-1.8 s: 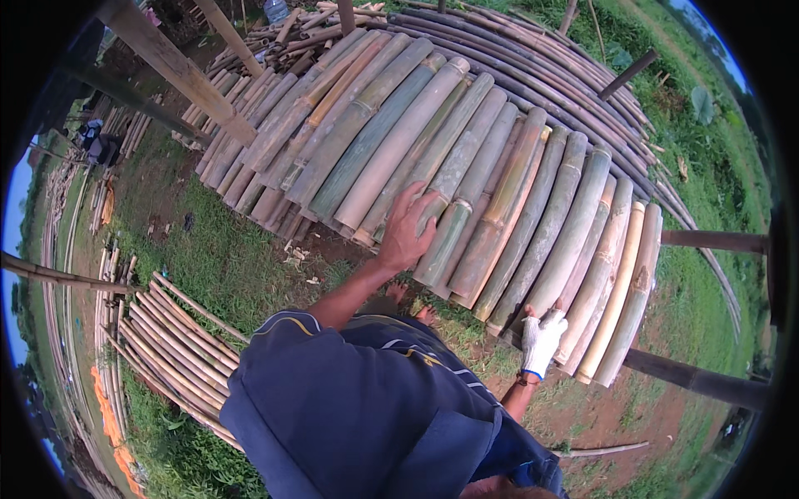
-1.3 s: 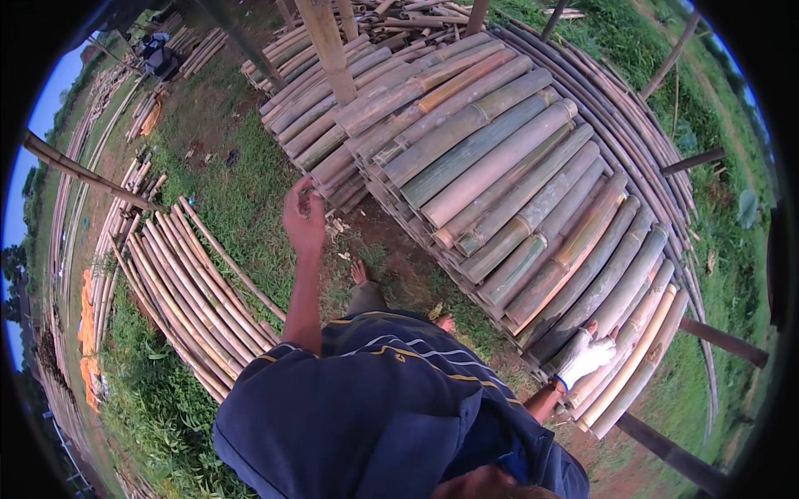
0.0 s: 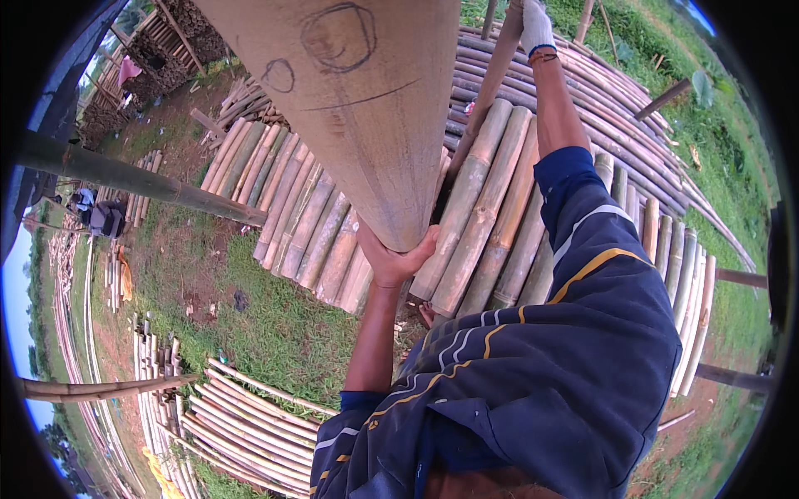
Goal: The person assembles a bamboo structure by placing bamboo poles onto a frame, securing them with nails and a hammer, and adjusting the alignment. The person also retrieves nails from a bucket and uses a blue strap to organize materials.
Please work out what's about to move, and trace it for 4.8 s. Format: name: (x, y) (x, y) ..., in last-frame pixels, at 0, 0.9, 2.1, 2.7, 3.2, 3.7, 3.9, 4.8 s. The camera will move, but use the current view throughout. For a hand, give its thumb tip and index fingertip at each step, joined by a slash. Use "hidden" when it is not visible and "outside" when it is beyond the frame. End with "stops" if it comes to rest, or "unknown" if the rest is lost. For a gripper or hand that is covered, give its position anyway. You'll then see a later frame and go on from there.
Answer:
left hand: (433, 232)/(389, 199) (438, 242)/(390, 192) (285, 401)/(288, 399) (203, 350)/(207, 350) (177, 349)/(182, 350) (149, 315)/(152, 316) (134, 302)/(138, 304) (127, 324)/(129, 324)
right hand: (534, 4)/(525, 4) (531, 10)/(523, 10) (292, 305)/(294, 301) (216, 280)/(221, 278) (208, 274)/(211, 272) (162, 253)/(165, 252) (137, 239)/(140, 237) (111, 309)/(114, 309)

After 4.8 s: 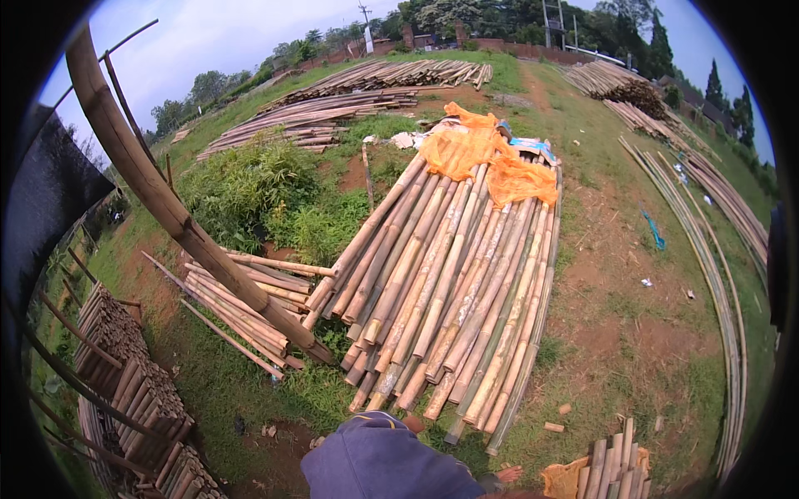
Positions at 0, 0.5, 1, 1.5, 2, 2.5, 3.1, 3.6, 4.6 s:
blue strap: (654, 231) (654, 231) (654, 231) (654, 231) (654, 231) (654, 231) (654, 231) (660, 227) (672, 218)
left hand: (430, 431)/(424, 432) (518, 413)/(513, 414) (565, 343)/(560, 346) (604, 273)/(602, 277) (622, 234)/(620, 236) (628, 202)/(625, 205) (653, 214)/(650, 213) (653, 210)/(651, 210) (679, 231)/(679, 233)
right hand: (516, 456)/(517, 457) (590, 450)/(588, 453) (631, 410)/(627, 413) (636, 356)/(636, 360) (680, 270)/(679, 276) (662, 248)/(661, 255) (667, 244)/(669, 251) (659, 236)/(660, 241) (677, 211)/(677, 211)

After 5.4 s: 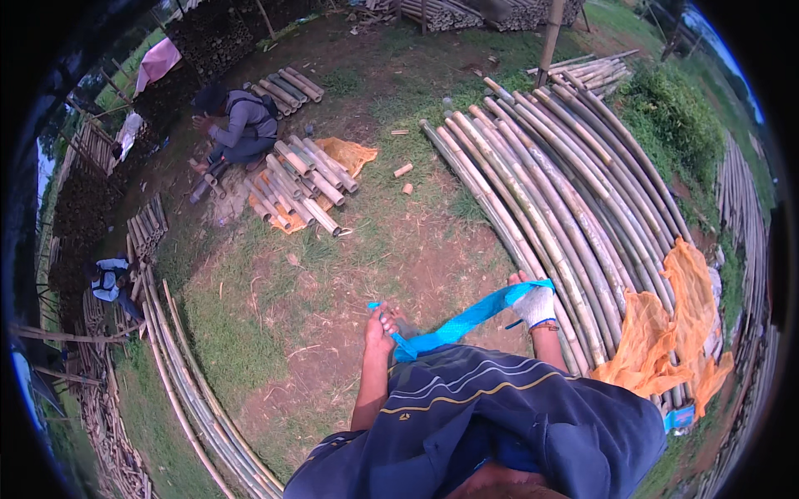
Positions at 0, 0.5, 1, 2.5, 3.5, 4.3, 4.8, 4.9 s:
blue strap: (456, 327) (463, 231) (429, 115) (460, 4) outside outside (436, 5) (433, 3)
left hand: (376, 305)/(386, 302) (413, 208)/(406, 219) (420, 92)/(421, 90) outside outside outside outside outside
right hand: (542, 276)/(522, 268) (512, 163)/(502, 170) (415, 78)/(414, 81) outside outside outside outside outside

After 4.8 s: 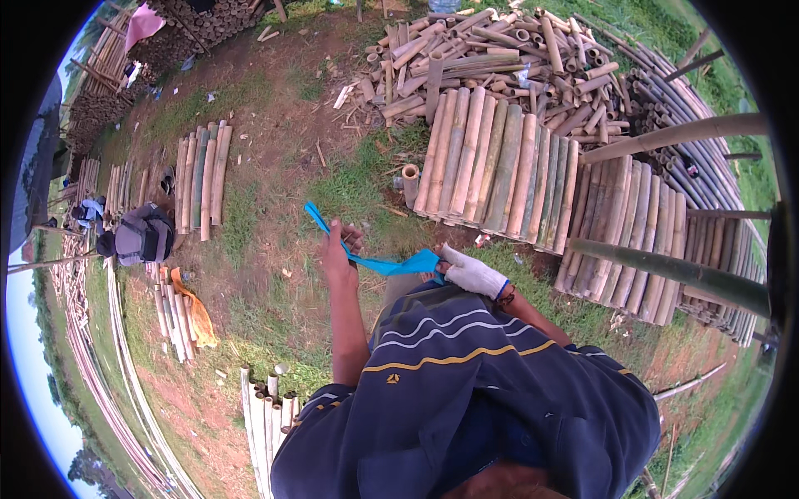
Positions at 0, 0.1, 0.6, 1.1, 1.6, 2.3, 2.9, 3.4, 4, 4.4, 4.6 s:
blue strap: (385, 266) (378, 264) (298, 206) (263, 175) (326, 134) (356, 120) stops
long split bamboo slat: (476, 64) (476, 64) (476, 64) (476, 64) (476, 64) (472, 72) (415, 58) (365, 46) (330, 35) (318, 55) (331, 79)
dark split bamboo slat: hidden hidden hidden hidden hidden (458, 73) (458, 73) (458, 73) (358, 34) (346, 44) (379, 6)
left hand: (330, 222)/(340, 221) (343, 215)/(352, 215) (237, 175)/(244, 182) (152, 175)/(159, 170) (309, 100)/(308, 110) (328, 100)/(326, 106) (349, 46)/(351, 52) (363, 33)/(369, 45) (344, 41)/(372, 13) (356, 47)/(365, 34) outside/(399, 0)
right hand: (437, 268)/(436, 260) (411, 242)/(412, 237) (322, 187)/(323, 178) (380, 97)/(383, 91) (385, 88)/(396, 97) (430, 82)/(437, 94) (387, 74)/(393, 76) (311, 80)/(333, 86) (264, 92)/(293, 97) (259, 105)/(276, 104) (263, 154)/(286, 147)

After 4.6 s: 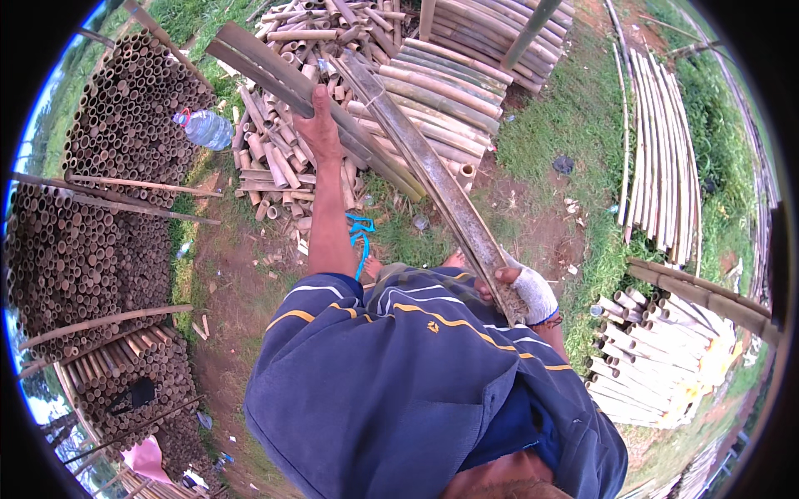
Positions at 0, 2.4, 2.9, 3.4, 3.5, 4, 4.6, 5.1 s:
long split bamboo slat: (433, 178) (208, 69) (200, 48) (185, 19) outside (555, 130) (665, 114) (646, 41)
dark split bamboo slat: (322, 112) hidden hidden (32, 309) (20, 290) (370, 143) (620, 36) outside
right hand: (502, 274)/(479, 257) (238, 115)/(253, 79) (273, 103)/(270, 78) (225, 57)/(227, 31) (250, 2)/outside (572, 165)/(563, 149) (661, 168)/(663, 162) (663, 76)/(656, 74)

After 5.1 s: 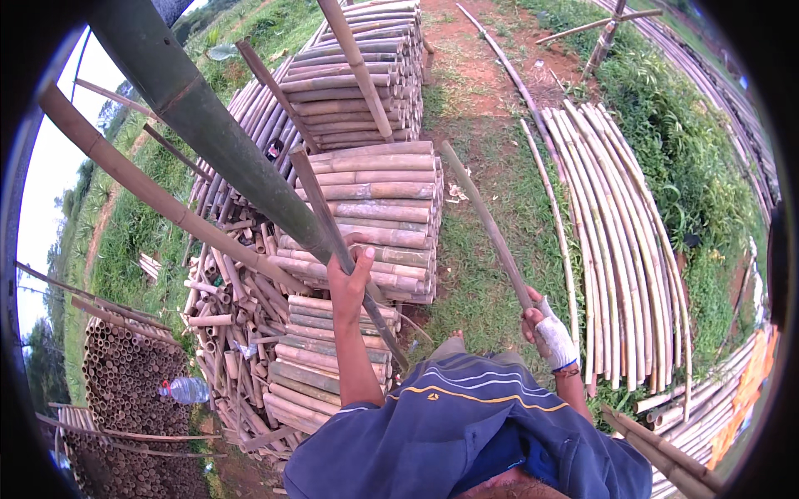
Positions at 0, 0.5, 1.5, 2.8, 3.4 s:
long split bamboo slat: (493, 232) (471, 120) (357, 53) (328, 58) (318, 76)
dark split bamboo slat: (346, 258) (358, 150) (304, 76) (251, 75) (248, 75)
left hand: (369, 249)/(366, 239) (363, 133)/(357, 136) (296, 61)/(287, 72) (252, 64)/(243, 69) (252, 64)/(239, 70)
right hand: (531, 310)/(527, 289) (511, 164)/(505, 157) (389, 51)/(382, 60) (345, 55)/(347, 63) (351, 65)/(352, 82)

